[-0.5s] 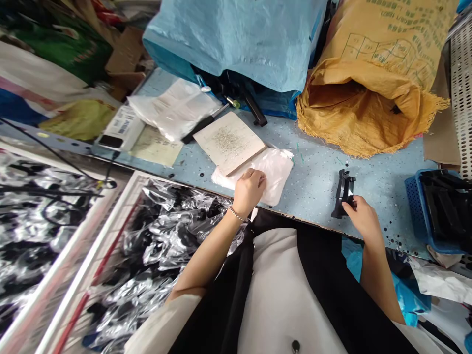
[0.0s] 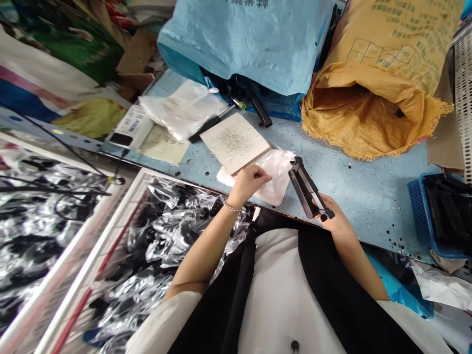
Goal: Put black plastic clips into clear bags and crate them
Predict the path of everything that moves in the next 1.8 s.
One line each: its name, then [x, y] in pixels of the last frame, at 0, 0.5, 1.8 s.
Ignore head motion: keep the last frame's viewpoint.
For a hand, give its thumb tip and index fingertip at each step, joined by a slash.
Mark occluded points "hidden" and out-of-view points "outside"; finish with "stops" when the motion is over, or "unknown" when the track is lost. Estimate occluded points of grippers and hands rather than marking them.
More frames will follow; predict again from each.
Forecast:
black plastic clip: [308, 189] [298, 185] [286, 168]
small clear plastic bag: [271, 175] [272, 175] [285, 171]
left hand: [269, 176]/[265, 179] [264, 172]/[264, 177] [286, 207]/[302, 191]
right hand: [309, 198]/[307, 200] [296, 197]/[290, 196] [293, 190]/[292, 187]

